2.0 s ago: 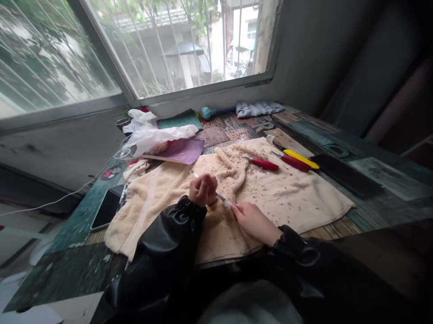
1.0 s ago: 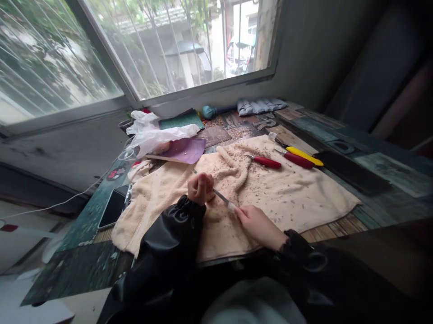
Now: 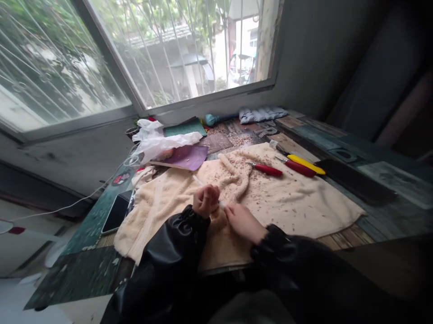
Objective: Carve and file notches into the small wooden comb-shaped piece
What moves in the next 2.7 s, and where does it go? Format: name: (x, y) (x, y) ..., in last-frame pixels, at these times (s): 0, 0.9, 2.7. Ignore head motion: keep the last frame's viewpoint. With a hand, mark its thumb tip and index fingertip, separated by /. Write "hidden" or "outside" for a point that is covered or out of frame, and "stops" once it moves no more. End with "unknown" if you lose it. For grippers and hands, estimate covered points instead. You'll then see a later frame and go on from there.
thin metal saw blade with taped handle: (219, 202) (215, 199) (201, 206)
small notched wooden comb-shaped piece: (214, 206) (207, 201) (191, 198)
left hand: (209, 190)/(212, 204) (235, 247)/(224, 239) (196, 218)/(198, 232)
right hand: (228, 211)/(228, 224) (245, 223)/(246, 233) (235, 228)/(236, 235)

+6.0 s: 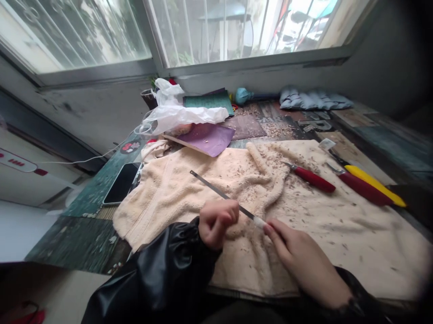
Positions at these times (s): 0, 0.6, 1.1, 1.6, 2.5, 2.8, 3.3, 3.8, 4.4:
thin metal saw blade with taped handle: (227, 197) (242, 205) (241, 200) (245, 206) (244, 203) (244, 203) (239, 202) stops
small notched wooden comb-shaped piece: (240, 220) (238, 219) (237, 210) (238, 213) (242, 212) (240, 212) (238, 212) (234, 206) (234, 211)
left hand: (225, 216)/(228, 231) (233, 187)/(232, 205) (236, 182)/(230, 200) (237, 187)/(231, 204) (240, 187)/(231, 204) (240, 189)/(231, 206) (231, 183)/(225, 200) (224, 177)/(218, 193) (226, 182)/(223, 201)
right hand: (266, 228)/(268, 241) (256, 217)/(263, 235) (258, 217)/(268, 234) (265, 225)/(275, 243) (256, 217)/(267, 234) (255, 216)/(264, 235) (251, 213)/(259, 229) (255, 215)/(263, 232) (248, 213)/(253, 228)

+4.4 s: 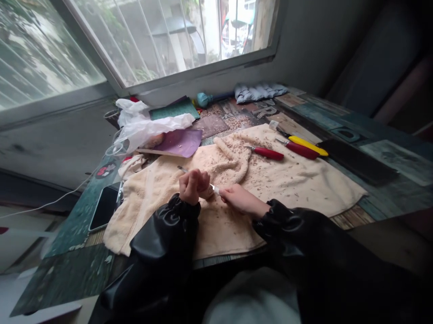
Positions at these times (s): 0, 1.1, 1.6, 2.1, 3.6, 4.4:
thin metal saw blade with taped handle: (212, 187) (218, 192) (222, 194) (201, 160) (182, 187) (184, 177)
small notched wooden comb-shaped piece: (206, 193) (210, 196) (214, 196) (201, 169) (210, 178) (209, 183)
left hand: (192, 172)/(197, 188) (200, 178)/(201, 194) (203, 181)/(204, 198) (197, 179)/(201, 166) (221, 187)/(205, 166) (219, 186)/(214, 171)
right hand: (223, 194)/(228, 203) (228, 197)/(237, 209) (235, 202)/(246, 215) (230, 174)/(236, 184) (236, 180)/(232, 181) (234, 181)/(232, 184)

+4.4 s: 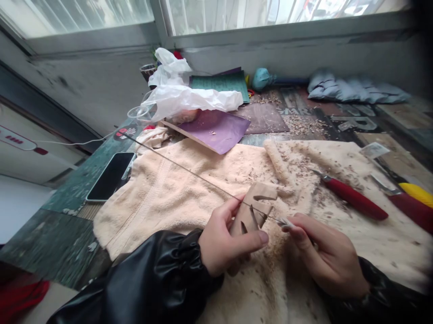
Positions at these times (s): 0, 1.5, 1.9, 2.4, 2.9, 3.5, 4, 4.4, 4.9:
thin metal saw blade with taped handle: (208, 183) (193, 203) (203, 200) (203, 201) (206, 201) (206, 195) (209, 195) (204, 198) (201, 204)
small notched wooden comb-shaped piece: (250, 219) (240, 210) (239, 221) (237, 206) (240, 207) (242, 205) (247, 208) stops
left hand: (273, 243)/(261, 198) (255, 232)/(247, 191) (239, 227)/(265, 202) (257, 227)/(245, 186) (260, 228)/(244, 181) (261, 233)/(236, 182) (264, 239)/(240, 185) (263, 240)/(244, 186) (265, 241)/(252, 195)
right hand: (292, 230)/(284, 232) (285, 245)/(277, 243) (283, 244)/(277, 243) (288, 245)/(281, 242) (288, 245)/(281, 244) (286, 247)/(278, 242) (286, 250)/(275, 240) stops

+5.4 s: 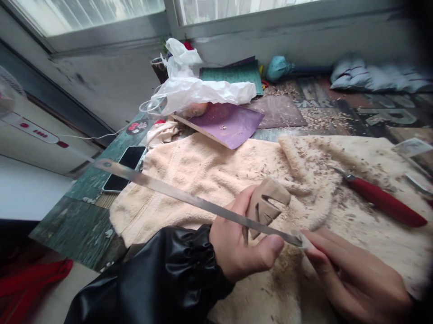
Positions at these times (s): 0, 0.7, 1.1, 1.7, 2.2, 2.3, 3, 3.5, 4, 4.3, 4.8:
thin metal saw blade with taped handle: (208, 206) (204, 203) (200, 203) (192, 206) (202, 201) (203, 199) (179, 218) (216, 197) (216, 188) (218, 182) (216, 184)
small notched wooden comb-shaped piece: (265, 209) (268, 211) (269, 212) (274, 217) (276, 216) (275, 216) (278, 221) (269, 211) stops
left hand: (287, 242)/(271, 189) (290, 250)/(272, 191) (289, 247)/(270, 192) (294, 257)/(274, 193) (292, 251)/(274, 198) (294, 254)/(274, 198) (297, 266)/(269, 199) (280, 237)/(267, 194) (284, 233)/(264, 192) (287, 231)/(263, 194) (292, 239)/(265, 192)
right hand: (308, 253)/(293, 240) (306, 256)/(291, 241) (303, 255)/(290, 240) (300, 260)/(287, 253) (301, 257)/(289, 250) (302, 257)/(290, 251) (307, 266)/(292, 266) (301, 255)/(287, 240) (300, 247)/(289, 246) (301, 245)/(289, 243) (302, 246)/(287, 241)

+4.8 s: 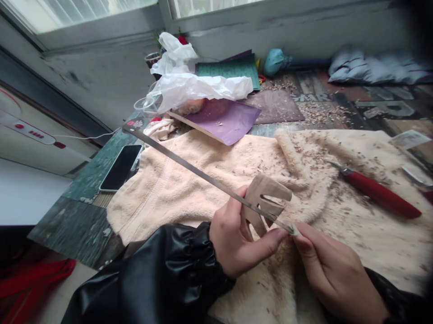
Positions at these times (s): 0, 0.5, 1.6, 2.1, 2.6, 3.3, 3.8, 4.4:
thin metal saw blade with taped handle: (212, 181) (220, 173) (214, 187) (191, 216) (278, 141) (273, 167) (269, 158) (250, 181)
small notched wooden comb-shaped piece: (262, 204) (261, 202) (266, 204) (262, 206) (252, 201) (244, 188) (251, 196) (248, 197)
left hand: (286, 234)/(260, 188) (275, 230)/(255, 185) (265, 225)/(268, 195) (269, 224)/(273, 215) (246, 214)/(251, 195) (237, 178)/(238, 178) (248, 202)/(241, 203) (243, 211)/(239, 211)
right hand: (296, 240)/(282, 236) (303, 237)/(292, 235) (299, 240)/(287, 242) (304, 262)/(291, 265) (305, 219)/(297, 210) (296, 215)/(286, 224) (309, 216)/(297, 215) (291, 227)/(291, 239)

